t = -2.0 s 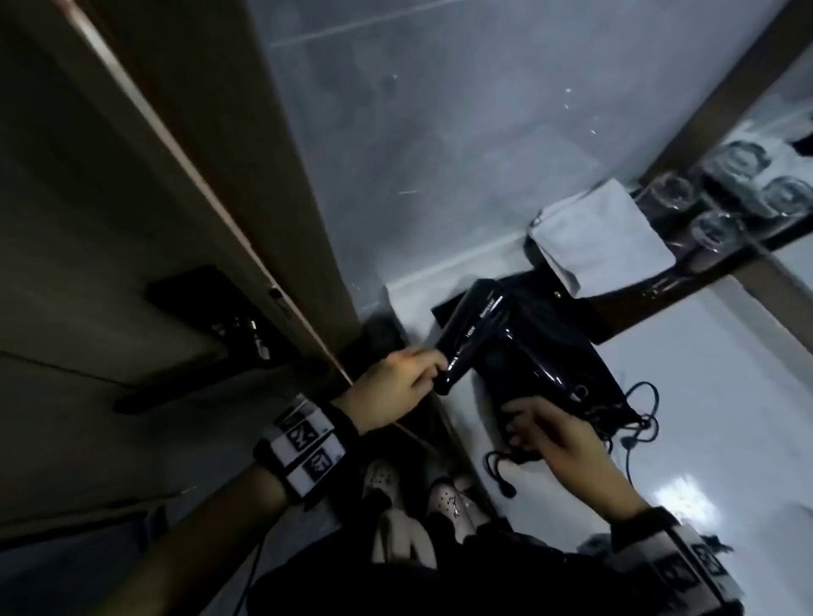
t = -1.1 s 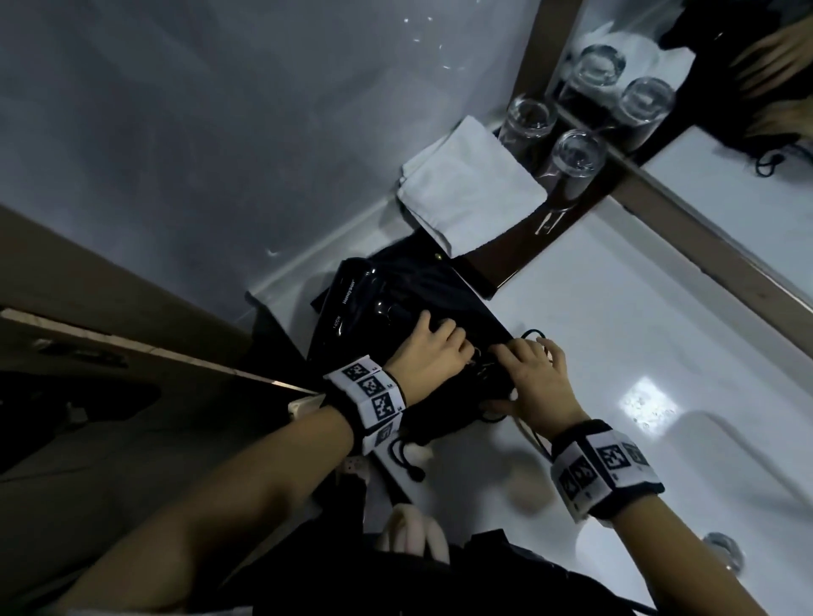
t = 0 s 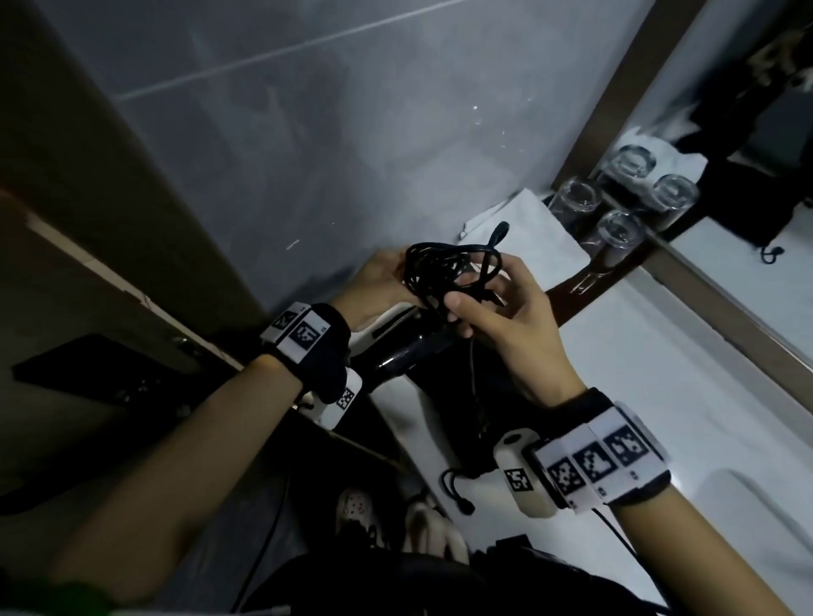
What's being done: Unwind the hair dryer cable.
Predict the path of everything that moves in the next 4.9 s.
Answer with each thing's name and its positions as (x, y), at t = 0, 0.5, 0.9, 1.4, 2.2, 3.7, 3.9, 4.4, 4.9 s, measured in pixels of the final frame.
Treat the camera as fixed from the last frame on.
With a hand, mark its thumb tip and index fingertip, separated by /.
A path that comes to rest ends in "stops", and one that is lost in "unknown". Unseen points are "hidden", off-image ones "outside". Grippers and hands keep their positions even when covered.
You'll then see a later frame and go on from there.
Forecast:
black hair dryer with cable: (426, 328) (399, 333) (402, 344) (406, 341) (402, 353) (414, 356) (418, 358) (411, 351) (379, 327)
left hand: (439, 308)/(453, 269) (394, 299)/(376, 267) (384, 258)/(381, 252) (347, 239)/(345, 237) (390, 291)/(396, 272) (273, 339)/(283, 333) (276, 320)/(280, 313) (324, 346)/(323, 351) (407, 390)/(412, 371)
right hand: (451, 297)/(466, 258) (395, 290)/(408, 242) (414, 312)/(415, 318) (447, 319)/(430, 308) (417, 266)/(407, 248) (441, 299)/(461, 254) (449, 299)/(463, 243) (421, 300)/(440, 255) (382, 298)/(374, 288)

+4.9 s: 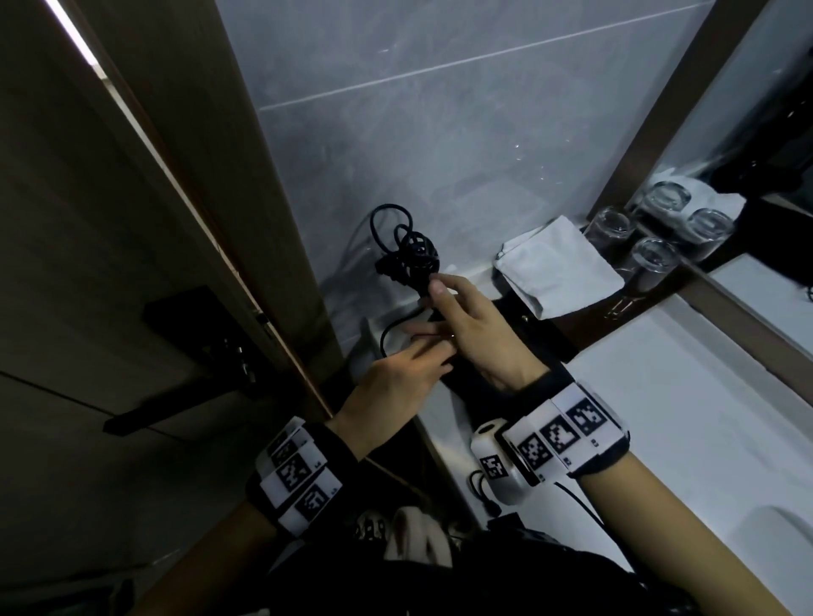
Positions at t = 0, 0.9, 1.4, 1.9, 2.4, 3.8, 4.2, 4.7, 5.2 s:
black hair dryer with cable: (426, 311) (446, 321) (451, 322) (442, 327) (454, 330) (450, 332) (454, 347) (435, 339) (455, 333)
left hand: (447, 369)/(452, 353) (421, 266)/(397, 251) (421, 283)/(418, 273) (437, 296)/(435, 278) (438, 310)/(442, 291) (430, 241)/(439, 231) (458, 318)/(463, 308) (443, 243)/(467, 256) (482, 344)/(478, 322)
right hand: (431, 285)/(423, 279) (552, 340)/(542, 336) (518, 355)/(501, 367) (447, 335)/(442, 339) (477, 293)/(465, 294) (458, 282)/(469, 286) (479, 248)/(460, 279) (450, 338)/(453, 346) (495, 265)/(464, 294)

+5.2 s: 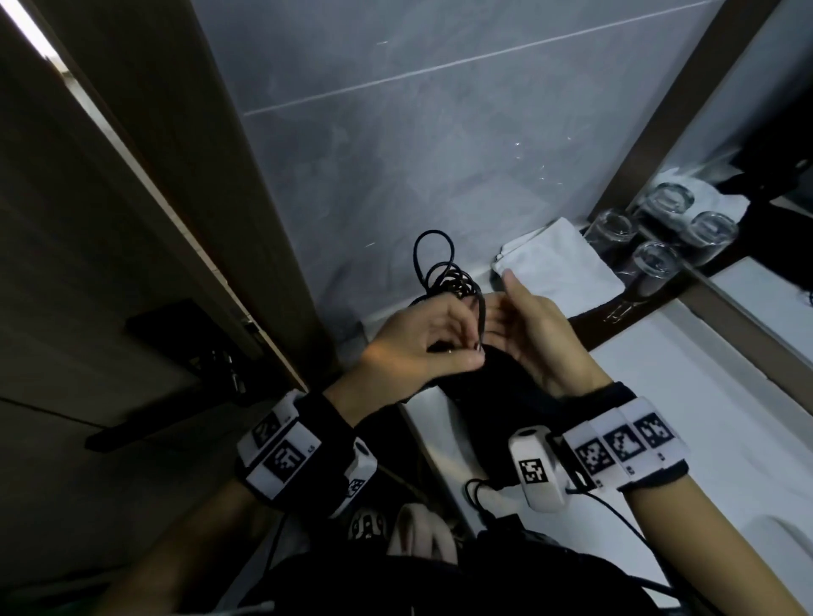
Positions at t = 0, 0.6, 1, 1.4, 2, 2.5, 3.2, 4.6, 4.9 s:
left hand: (478, 360)/(474, 338) (429, 282)/(455, 253) (442, 294)/(441, 282) (453, 310)/(448, 294) (460, 300)/(443, 296) (465, 304)/(452, 297) (463, 295)/(456, 283) (450, 275)/(440, 279) (456, 290)/(447, 296)
right hand: (493, 276)/(460, 305) (457, 317)/(456, 317) (473, 367)/(461, 350) (465, 311)/(452, 326) (469, 302)/(463, 324) (462, 318)/(461, 320) (458, 305)/(478, 313) (460, 300)/(457, 328) (467, 292)/(464, 329)

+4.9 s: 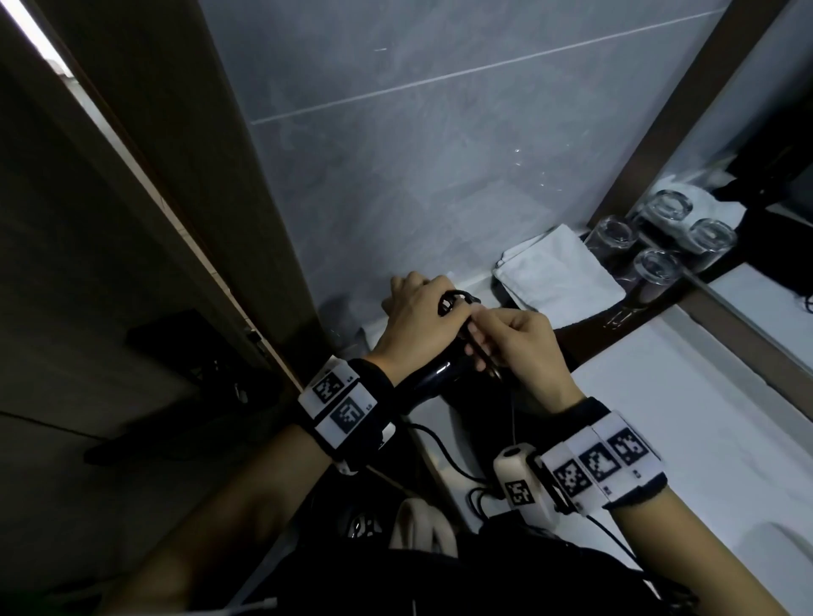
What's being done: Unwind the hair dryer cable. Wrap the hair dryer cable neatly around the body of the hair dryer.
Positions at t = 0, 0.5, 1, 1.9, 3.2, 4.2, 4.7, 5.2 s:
left hand: (461, 298)/(452, 304) (475, 317)/(459, 310) (473, 308)/(464, 301) (457, 313)/(459, 313) (438, 302)/(424, 290) (419, 309)/(406, 328) (445, 332)/(428, 294) (474, 314)/(446, 277)
right hand: (472, 301)/(470, 338) (466, 331)/(470, 318) (476, 331)/(473, 315) (478, 319)/(497, 308) (456, 343)/(480, 327) (461, 340)/(460, 300) (482, 315)/(475, 278) (477, 305)/(475, 275)

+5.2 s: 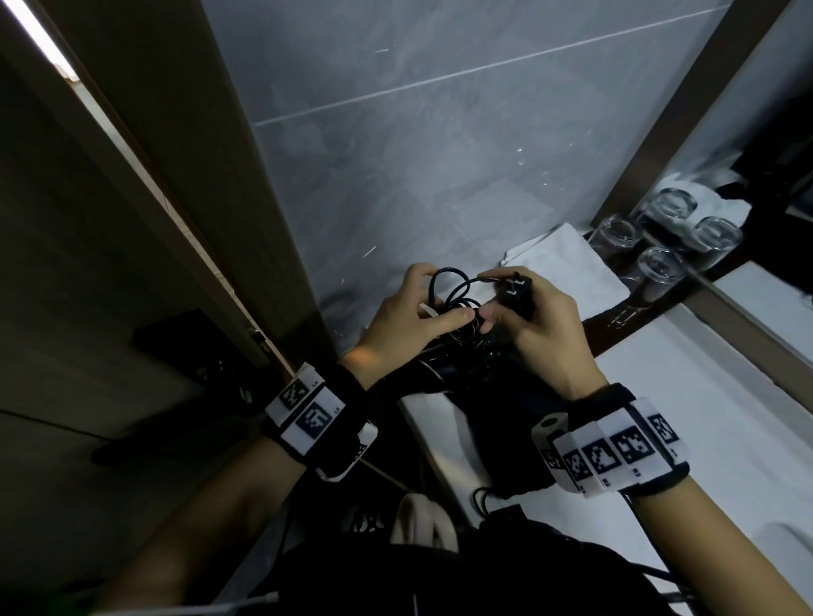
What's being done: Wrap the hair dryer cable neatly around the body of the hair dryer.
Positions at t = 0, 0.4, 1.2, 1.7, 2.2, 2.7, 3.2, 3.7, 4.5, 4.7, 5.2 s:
left hand: (477, 313)/(449, 277) (466, 308)/(441, 273) (463, 301)/(448, 276) (447, 307)/(440, 285) (438, 305)/(422, 275) (451, 308)/(430, 280) (454, 306)/(431, 279) (445, 304)/(429, 279) (461, 302)/(449, 290) (445, 301)/(441, 295) (445, 299)/(441, 296)
right hand: (480, 304)/(479, 275) (528, 286)/(515, 258) (513, 284)/(512, 285) (570, 265)/(565, 268) (500, 370)/(498, 383) (456, 328)/(461, 302) (487, 300)/(482, 311) (560, 269)/(540, 257) (497, 293)/(497, 294) (547, 261)/(545, 265) (576, 311)/(567, 264)

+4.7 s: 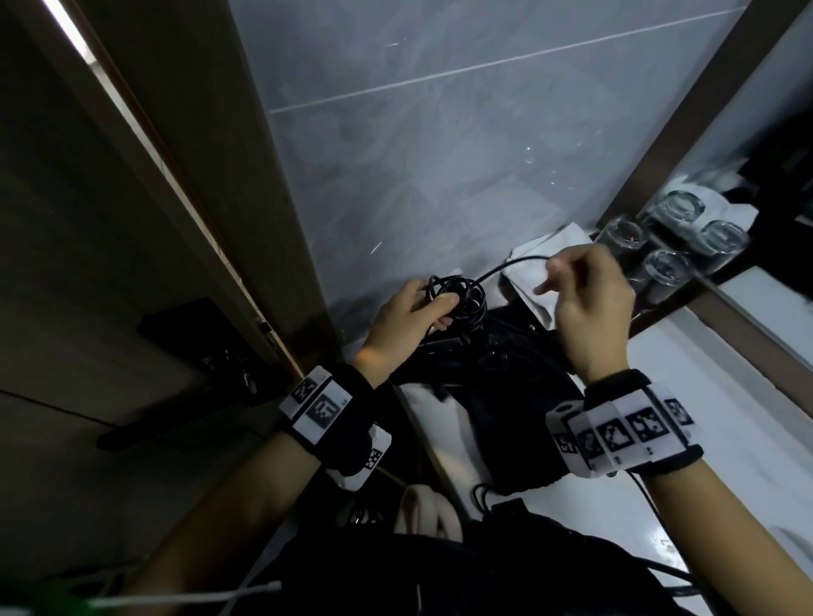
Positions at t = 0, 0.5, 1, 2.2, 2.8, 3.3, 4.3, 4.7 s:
left hand: (452, 297)/(448, 290) (453, 294)/(448, 291) (459, 303)/(450, 288) (438, 312)/(435, 261) (429, 313)/(416, 288) (435, 305)/(426, 298) (478, 338)/(492, 306) (436, 320)/(476, 295)
right hand: (557, 258)/(554, 262) (583, 310)/(575, 262) (473, 319)/(481, 314) (480, 318)/(471, 316) (475, 323)/(476, 313) (471, 317)/(473, 313) (473, 329)/(477, 325) (486, 331)/(496, 324)

